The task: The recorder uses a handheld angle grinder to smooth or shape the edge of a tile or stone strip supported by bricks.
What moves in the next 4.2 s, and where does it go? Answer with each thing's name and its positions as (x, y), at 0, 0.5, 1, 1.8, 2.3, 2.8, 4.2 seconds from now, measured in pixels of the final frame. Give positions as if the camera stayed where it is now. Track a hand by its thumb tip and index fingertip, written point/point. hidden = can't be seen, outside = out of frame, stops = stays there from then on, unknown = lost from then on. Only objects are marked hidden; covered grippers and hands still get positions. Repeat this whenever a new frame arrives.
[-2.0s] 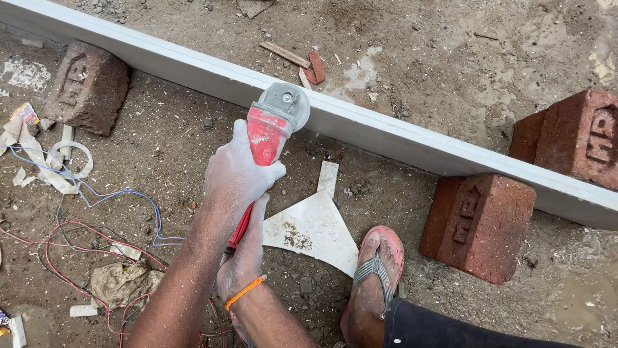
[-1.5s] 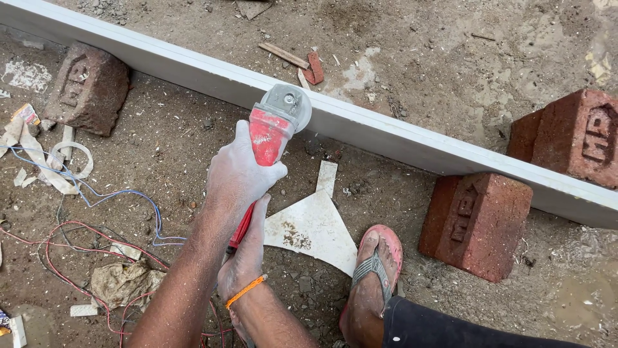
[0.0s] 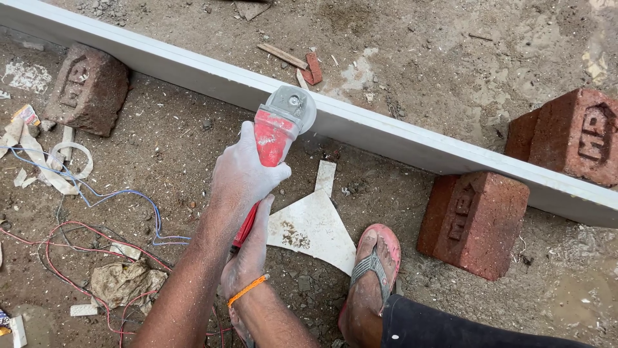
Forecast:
red angle grinder: (269, 158) (272, 158) (275, 159) (279, 161) (264, 157) (250, 154) (277, 162)
left hand: (285, 172)/(256, 139) (286, 172)/(258, 139) (289, 173)/(261, 140) (294, 177)/(267, 143) (280, 171)/(250, 140) (270, 167)/(237, 137) (291, 175)/(262, 141)

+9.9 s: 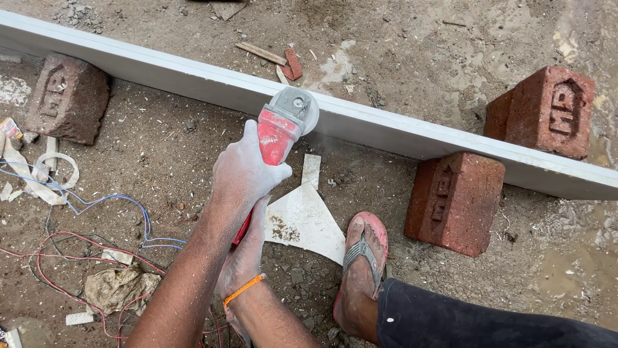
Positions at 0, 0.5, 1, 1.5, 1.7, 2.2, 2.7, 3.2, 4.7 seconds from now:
red angle grinder: (270, 159) (271, 158) (258, 156) (257, 154) (274, 157) (269, 156) (259, 157) (259, 160) (279, 162)
left hand: (285, 173)/(256, 138) (286, 173)/(257, 138) (277, 168)/(246, 139) (276, 166)/(244, 136) (285, 170)/(256, 135) (284, 170)/(254, 137) (280, 165)/(243, 140) (273, 142)/(272, 144) (297, 144)/(288, 146)
right hand: (268, 199)/(226, 191) (268, 199)/(226, 190) (261, 195)/(226, 185) (261, 194)/(227, 185) (269, 197)/(232, 185) (268, 198)/(233, 185) (230, 221)/(231, 204) (230, 220)/(235, 201) (243, 213)/(243, 198)

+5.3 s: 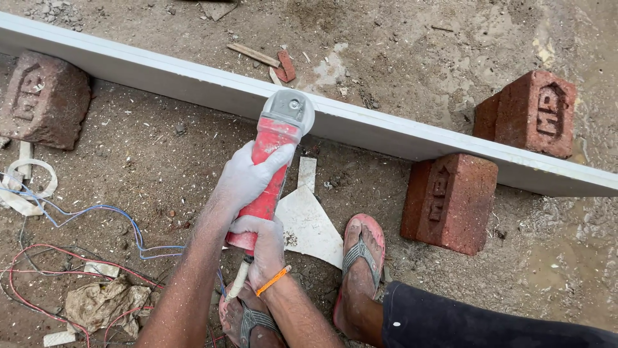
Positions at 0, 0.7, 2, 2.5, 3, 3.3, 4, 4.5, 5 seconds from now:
red angle grinder: (269, 170) (273, 171) (276, 172) (278, 173) (279, 173) (281, 174) (276, 170) (270, 171) (269, 170)
left hand: (290, 152)/(278, 153) (293, 153)/(280, 152) (298, 154)/(283, 151) (299, 155)/(286, 152) (301, 155)/(285, 154) (304, 157)/(287, 155) (297, 155)/(284, 154) (288, 154)/(277, 154) (288, 154)/(276, 156)

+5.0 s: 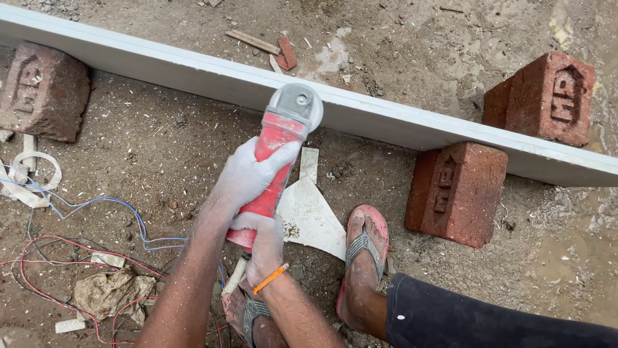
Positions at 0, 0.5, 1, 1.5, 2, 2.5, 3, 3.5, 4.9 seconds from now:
left hand: (291, 149)/(279, 150) (282, 144)/(271, 147) (287, 147)/(276, 147) (294, 145)/(285, 151) (284, 139)/(275, 146) (287, 140)/(275, 148) (295, 146)/(281, 152) (299, 146)/(285, 155) (303, 144)/(286, 153)
right hand: (234, 221)/(233, 208) (230, 221)/(227, 206) (233, 222)/(230, 206) (237, 220)/(234, 209) (232, 218)/(228, 208) (234, 217)/(230, 206) (240, 215)/(237, 206) (242, 219)/(238, 209) (250, 217)/(245, 213)

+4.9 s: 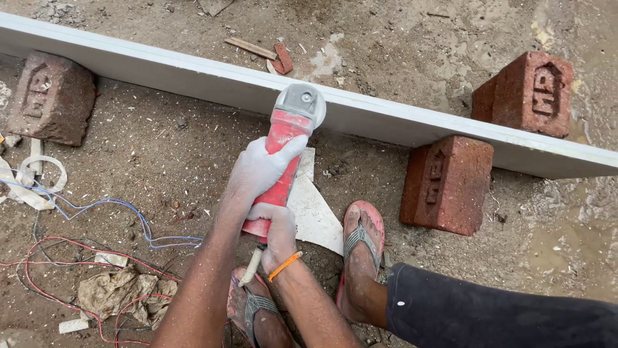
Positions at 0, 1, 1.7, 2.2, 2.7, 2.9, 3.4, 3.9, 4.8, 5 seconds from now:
left hand: (300, 142)/(285, 152) (306, 147)/(290, 155) (307, 147)/(292, 155) (309, 146)/(293, 154) (305, 145)/(291, 156) (307, 144)/(292, 156) (310, 145)/(293, 155) (311, 145)/(295, 154) stops

